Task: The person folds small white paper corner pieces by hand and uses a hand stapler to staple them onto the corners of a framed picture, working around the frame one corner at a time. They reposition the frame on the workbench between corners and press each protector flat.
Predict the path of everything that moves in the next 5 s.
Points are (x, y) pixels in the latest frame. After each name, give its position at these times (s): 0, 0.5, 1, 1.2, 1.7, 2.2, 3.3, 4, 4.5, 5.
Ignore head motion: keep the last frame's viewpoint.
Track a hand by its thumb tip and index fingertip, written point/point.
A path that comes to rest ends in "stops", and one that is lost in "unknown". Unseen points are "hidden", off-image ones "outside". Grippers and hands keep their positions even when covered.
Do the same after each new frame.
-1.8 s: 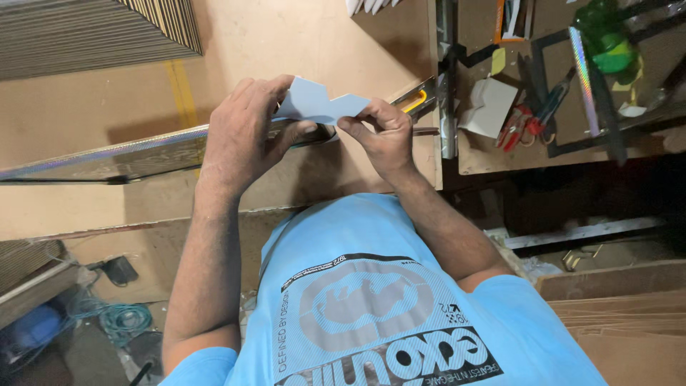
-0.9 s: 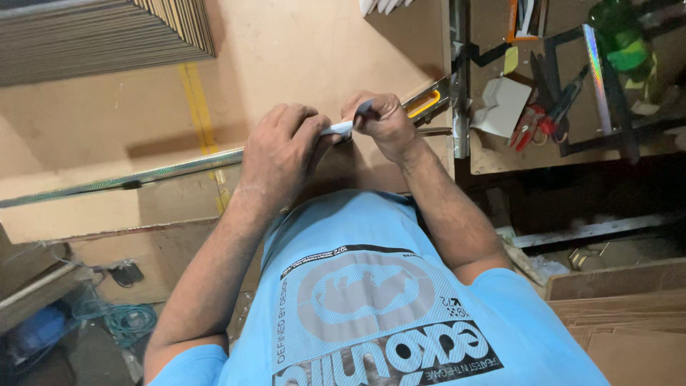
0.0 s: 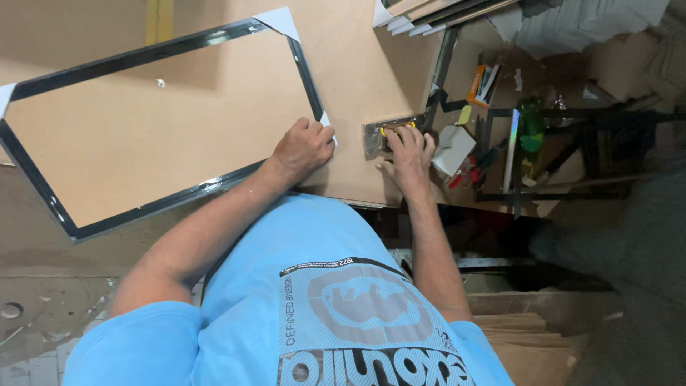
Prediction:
black-edged framed picture: (161, 127) (162, 127) (160, 128) (158, 128) (165, 125) (59, 203) (281, 189) (279, 182) (362, 223) (357, 211)
metal staple gun with yellow grip: (391, 136) (356, 160) (332, 154) (329, 154) (366, 154) (403, 160) stops
white paper corner piece: (327, 127) (319, 129) (317, 128) (316, 129) (314, 135) hidden hidden hidden hidden hidden
white paper corner piece: hidden hidden hidden hidden hidden hidden (468, 157) (466, 105) (384, 83) (378, 138)
left hand: (330, 144)/(326, 146) (322, 150)/(318, 133) (317, 149)/(314, 134) (318, 149)/(317, 130) (79, 156)/(11, 145) (34, 298)/(4, 272) (212, 219)/(248, 149) (352, 141)/(379, 97) unknown
right hand: (375, 165)/(385, 127) (344, 166)/(361, 167) (315, 156)/(339, 159) (311, 153)/(332, 151) (317, 156)/(336, 135) (283, 145)/(269, 130) (449, 172)/(461, 155) (500, 135)/(502, 133) (374, 101)/(408, 76) (368, 153)/(389, 110)

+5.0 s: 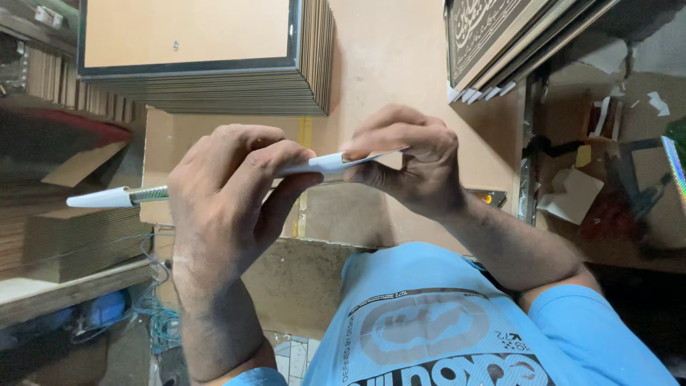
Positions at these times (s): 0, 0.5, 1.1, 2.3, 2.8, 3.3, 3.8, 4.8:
black-edged framed picture: (305, 188) (257, 224) (304, 215) (318, 226) (297, 202) (306, 189) (410, 0) outside
metal staple gun with yellow grip: (488, 199) (488, 199) (488, 199) (415, 221) (479, 192) (492, 189) stops
white paper corner piece: (334, 162) (353, 235) (400, 216) (390, 215) (404, 211) hidden hidden hidden
left hand: (320, 175)/(299, 152) (343, 261)/(331, 240) (409, 227)/(406, 233) (403, 227)/(391, 209) (384, 266)/(372, 231) (302, 244)/(291, 202) (423, 170)/(403, 109) (335, 221)/(332, 208)
right hand: (353, 176)/(356, 150) (351, 237)/(345, 208) (426, 219)/(422, 189) (404, 231)/(420, 222) (461, 215)/(470, 198) (431, 263)/(422, 219) (460, 97)/(469, 68) outside

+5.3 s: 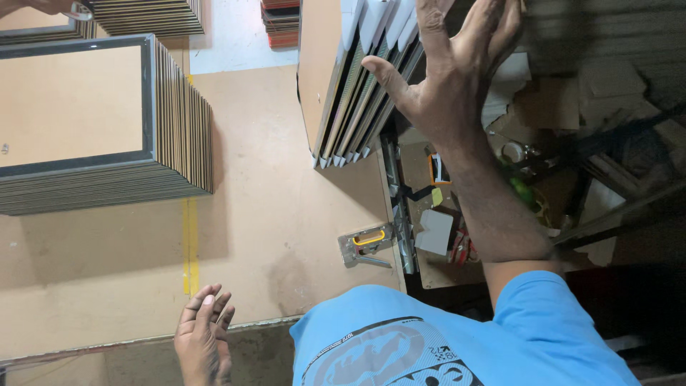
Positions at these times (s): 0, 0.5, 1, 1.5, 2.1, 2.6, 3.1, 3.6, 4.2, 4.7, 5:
black-edged framed picture: (324, 75) (295, 157) stops
black-edged framed picture: (73, 107) (73, 107) (54, 133) (95, 182) (119, 283) (161, 312) (137, 313) (159, 295) (120, 304) (138, 296) (135, 299)
white paper corner piece: hidden hidden hidden hidden hidden (406, 231) (405, 236) (390, 224) (317, 225) (259, 242) (261, 238)
left hand: (208, 300)/(208, 288) (182, 240)/(174, 227) (130, 162)/(146, 145) (216, 259)/(220, 245) (108, 321)/(112, 314) (157, 319)/(150, 304) (264, 280)/(265, 267) (270, 264)/(269, 263) (249, 258)/(241, 247) (248, 250)/(233, 226) (248, 252)/(234, 237)
right hand: (375, 69)/outside (296, 157)/(313, 97) (309, 267)/(312, 248) (272, 228)/(264, 219) (301, 250)/(292, 257) (393, 234)/(408, 215) (392, 254)/(400, 235) (408, 223)/(410, 225) (326, 241)/(330, 236) (279, 248)/(282, 243) (279, 248)/(284, 244)

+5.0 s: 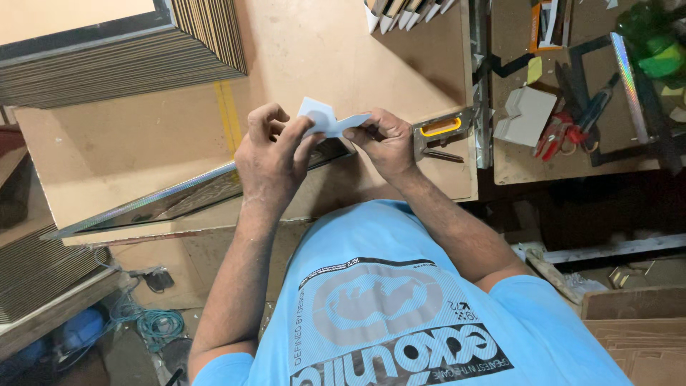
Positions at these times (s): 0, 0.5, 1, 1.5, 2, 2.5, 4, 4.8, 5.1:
black-edged framed picture: (204, 191) (196, 204) (175, 217) (228, 194) (228, 202) (219, 211) hidden (295, 261) (279, 280)
metal staple gun with yellow grip: (442, 132) (442, 132) (452, 123) (426, 152) (391, 157) (391, 150) (399, 140) stops
white paper corner piece: (330, 120) (337, 145) (312, 135) (340, 146) (334, 150) (321, 159) hidden outside outside
white paper corner piece: hidden hidden hidden hidden hidden hidden (550, 110) (351, 137) (324, 173)
left hand: (318, 137)/(305, 119) (325, 157)/(318, 145) (312, 150)/(301, 139) (350, 156)/(340, 160) (341, 167)/(331, 155) (312, 170)/(294, 154) unknown
right hand: (349, 133)/(354, 127) (346, 138)/(344, 139) (378, 134)/(381, 110) (412, 166)/(418, 153) (359, 171)/(374, 168) (349, 172)/(367, 167) (542, 132)/(547, 115) (405, 149)/(410, 132) (361, 160)/(365, 141)

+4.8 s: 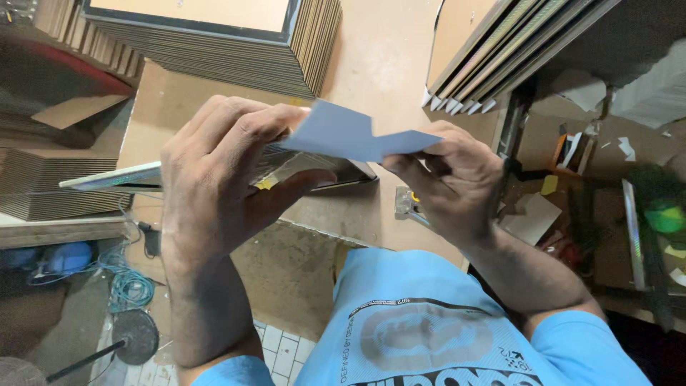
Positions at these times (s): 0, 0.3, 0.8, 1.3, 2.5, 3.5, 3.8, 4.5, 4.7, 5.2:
black-edged framed picture: (284, 172) (270, 170) (168, 220) (275, 234) (306, 201) (292, 196) (249, 199) (274, 182) (252, 175) (247, 166)
metal staple gun with yellow grip: (408, 205) (408, 205) (408, 205) (408, 205) (437, 226) (452, 211) stops
white paper corner piece: (91, 181) (96, 178) (99, 229) (310, 127) hidden hidden (211, 165) hidden hidden hidden
white paper corner piece: (359, 137) (329, 140) (344, 199) (373, 254) (398, 218) (386, 207) (369, 201) hidden hidden hidden
white paper corner piece: hidden hidden hidden hidden hidden hidden hidden (542, 221) (533, 218) (367, 170)
left hand: (327, 166)/(300, 110) (316, 147)/(271, 104) (328, 216)/(309, 195) (347, 291)/(351, 258) (403, 228)/(395, 218) (287, 226)/(257, 216) (266, 215)/(256, 210) (340, 194)/(331, 176) (349, 190)/(353, 178) (355, 183)/(351, 149)
right hand: (394, 162)/(401, 150) (361, 158)/(367, 143) (348, 200)/(349, 195) (348, 202)/(344, 209) (422, 236)/(442, 233) (390, 244)/(378, 225) (381, 217)/(378, 197) (532, 234)/(529, 223) (548, 223)/(550, 218) (383, 189)/(389, 184)

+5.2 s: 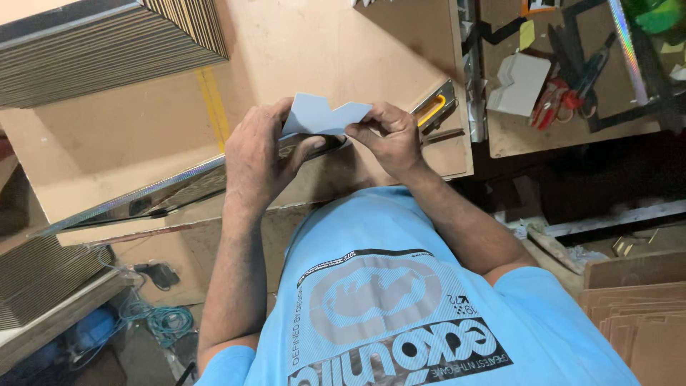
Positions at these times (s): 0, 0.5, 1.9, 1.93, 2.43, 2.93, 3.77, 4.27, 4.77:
black-edged framed picture: (188, 188) (189, 188) (250, 177) (249, 178) (252, 184) (236, 182) (196, 248) (193, 217) (188, 159)
metal staple gun with yellow grip: (437, 112) (437, 112) (446, 128) (444, 129) (398, 128) (387, 125) (423, 113) stops
white paper corner piece: hidden hidden (165, 219) (166, 219) (169, 220) (152, 226) hidden hidden hidden
white paper corner piece: hidden hidden (284, 52) (285, 52) (284, 49) (249, 69) (202, 148) hidden hidden
white paper corner piece: (325, 117) (318, 114) (369, 113) (370, 115) (370, 116) (333, 133) hidden hidden hidden
left hand: (320, 140)/(295, 104) (312, 134)/(300, 118) (378, 127)/(375, 128) (376, 127)/(373, 128) (378, 134)/(366, 120) (303, 150)/(278, 131) (132, 307)/(106, 287) unknown
right hand: (351, 128)/(355, 119) (342, 125)/(347, 116) (452, 139)/(459, 124) (449, 139)/(458, 127) (391, 140)/(413, 134) (375, 134)/(391, 125) (319, 142)/(300, 134) (537, 101)/(566, 53) (543, 90)/(551, 82)

